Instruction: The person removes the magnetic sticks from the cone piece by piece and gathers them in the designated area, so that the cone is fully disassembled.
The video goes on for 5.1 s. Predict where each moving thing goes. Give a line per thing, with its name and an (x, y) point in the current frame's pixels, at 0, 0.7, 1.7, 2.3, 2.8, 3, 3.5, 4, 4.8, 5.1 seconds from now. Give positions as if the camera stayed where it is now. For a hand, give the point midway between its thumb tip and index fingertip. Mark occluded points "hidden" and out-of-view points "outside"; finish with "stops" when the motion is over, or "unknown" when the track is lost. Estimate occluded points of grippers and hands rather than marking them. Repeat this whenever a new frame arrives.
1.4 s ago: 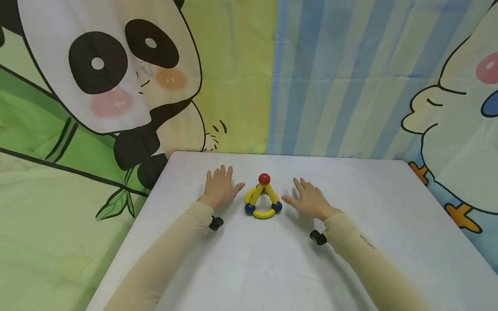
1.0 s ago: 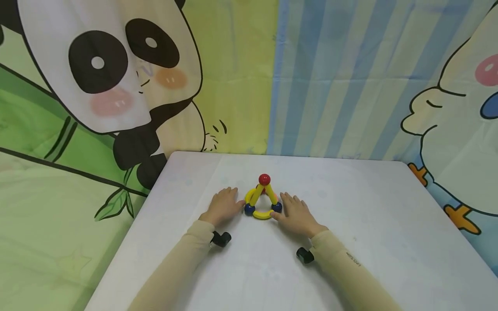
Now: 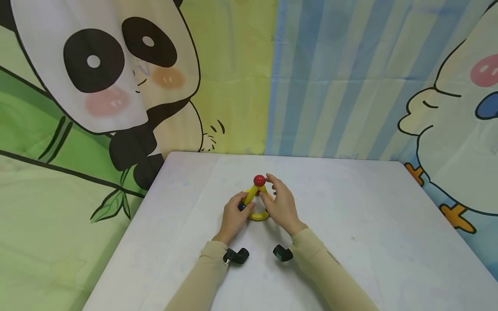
magnetic stick-and-ball cone assembly: (257, 202) (255, 203) (254, 204) (253, 204) (253, 204) (252, 204) (251, 204) (247, 203) stops
red magnetic ball: (259, 181) (259, 182) (269, 178) (288, 177) (280, 180) stops
straight yellow magnetic stick: (264, 191) (264, 191) (264, 191) (264, 191) (264, 191) (264, 191) (264, 191) (252, 197) (262, 211) (262, 215)
straight pink magnetic stick: hidden hidden (250, 183) (250, 183) (250, 183) (250, 183) (250, 183) (248, 184) (246, 188) (245, 193)
straight yellow magnetic stick: (251, 195) (250, 197) (248, 196) (247, 194) (246, 194) (246, 194) (241, 194) (223, 192) (211, 202) (213, 192)
curved yellow magnetic stick: (258, 218) (258, 218) (258, 218) (258, 218) (258, 218) (258, 218) (258, 218) (241, 217) (241, 219) hidden
blue magnetic ball: (270, 210) (265, 213) (265, 213) (265, 213) (265, 213) (265, 213) (265, 213) (258, 215) (252, 217) (246, 215)
left hand: (251, 199) (250, 200) (247, 199) (246, 198) (246, 198) (246, 198) (242, 196) (224, 191) (238, 188) (240, 193)
right hand: (261, 185) (254, 183) (264, 178) (286, 178) (278, 180) (277, 181) (279, 179) (255, 187) (269, 211) (269, 216)

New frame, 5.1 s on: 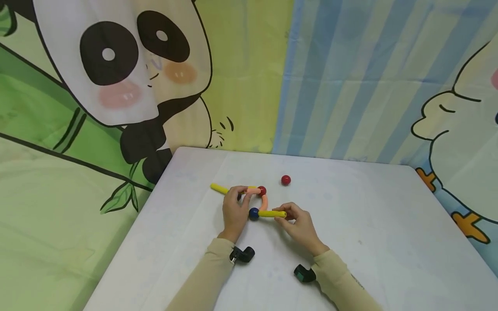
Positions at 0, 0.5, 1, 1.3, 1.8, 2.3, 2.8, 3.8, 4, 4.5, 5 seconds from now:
straight yellow magnetic stick: (272, 214) (276, 211) (277, 209) (276, 211) (282, 209) (306, 191) (314, 182) stops
left hand: (247, 191) (248, 201) (258, 206) (258, 206) (254, 204) (255, 203) (254, 203) (254, 202) (254, 202) (244, 197) (243, 196)
right hand: (276, 215) (281, 213) (283, 211) (283, 213) (289, 209) (313, 192) (322, 182) (324, 182) (325, 181) (297, 188) (254, 190)

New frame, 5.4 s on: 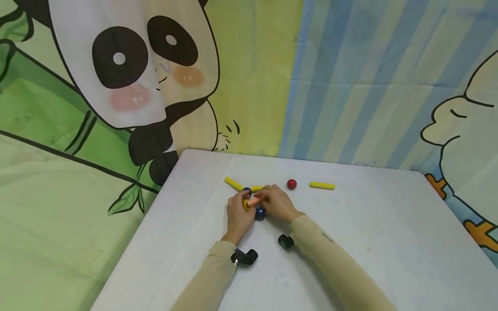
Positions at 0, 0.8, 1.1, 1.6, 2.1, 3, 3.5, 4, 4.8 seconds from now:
straight pink magnetic stick: (254, 201) (286, 193) (283, 203) (279, 208) (280, 209) (296, 203) (315, 195) (321, 194) (323, 194)
straight yellow magnetic stick: (234, 184) (236, 182) (234, 180) (239, 176) (246, 177) stops
curved yellow magnetic stick: (246, 205) (243, 203) (236, 201) (232, 198) (234, 198) stops
blue magnetic ball: (260, 213) (254, 215) (246, 213) (234, 211) stops
left hand: (248, 201) (245, 197) (259, 202) (260, 204) (263, 207) stops
right hand: (255, 200) (288, 190) (286, 205) (284, 211) (286, 210) (302, 203) (324, 195) (330, 194) (332, 194)

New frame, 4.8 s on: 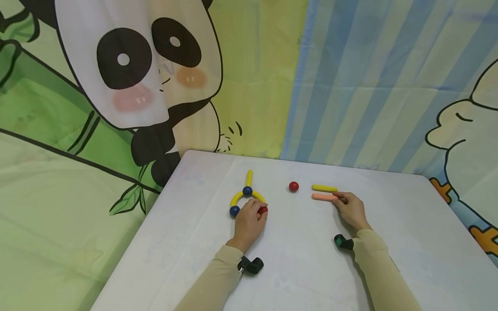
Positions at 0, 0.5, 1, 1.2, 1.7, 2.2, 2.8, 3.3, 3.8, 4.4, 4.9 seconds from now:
magnetic stick-and-ball cone assembly: (248, 199) (248, 199) (240, 198) (237, 198) (237, 195) (245, 199) stops
straight yellow magnetic stick: (250, 178) (249, 178) (251, 179) (254, 181) (269, 194) (278, 214) (279, 215) (280, 215) (281, 215) (306, 207) (325, 206)
curved yellow magnetic stick: (237, 198) (236, 198) (232, 194) (231, 192) (240, 188) (255, 194) (260, 197) stops
blue magnetic ball: (235, 212) (235, 212) (226, 207) (222, 202) (226, 189) (243, 189) (249, 189) stops
left hand: (265, 210) (266, 210) (256, 211) (249, 211) (242, 209) (244, 211) (248, 205) (264, 209) stops
right hand: (334, 197) (335, 197) (325, 197) (301, 206) (292, 213) (285, 218) (285, 220) (286, 217) (287, 217) (312, 208) (333, 206)

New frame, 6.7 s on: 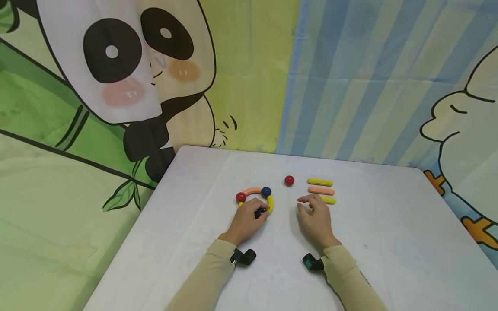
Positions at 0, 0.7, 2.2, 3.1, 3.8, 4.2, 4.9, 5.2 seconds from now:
magnetic stick-and-ball cone assembly: (254, 198) (272, 201) (246, 198) (234, 205) stops
curved yellow magnetic stick: (271, 204) (278, 217) (279, 210) (278, 209) (313, 205) (322, 208) stops
blue magnetic ball: (266, 192) (287, 201) (267, 202) (263, 209) stops
left hand: (267, 212) (270, 215) (252, 199) (264, 208) (264, 208) (264, 208) (240, 196) (244, 201)
right hand: (298, 204) (270, 219) (278, 214) (283, 213) (319, 209) (330, 210) (334, 209) (328, 207)

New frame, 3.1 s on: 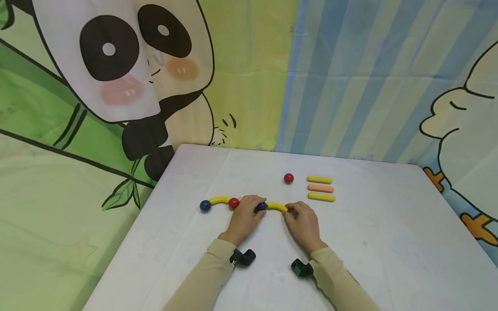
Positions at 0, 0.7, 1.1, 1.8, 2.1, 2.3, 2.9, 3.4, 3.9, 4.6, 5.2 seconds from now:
curved yellow magnetic stick: (278, 206) (312, 203) (321, 205) stops
blue magnetic ball: (262, 206) (261, 205) (261, 205) (260, 206) (260, 206) (265, 208) (271, 212) (276, 200) (266, 182) stops
left hand: (264, 206) (263, 206) (263, 206) (239, 194) (244, 199) (249, 200) (254, 203) stops
right hand: (283, 211) (319, 206) (329, 207) (333, 206) (327, 205) (303, 210) (268, 213) (273, 200) (264, 182) (264, 177) (266, 196)

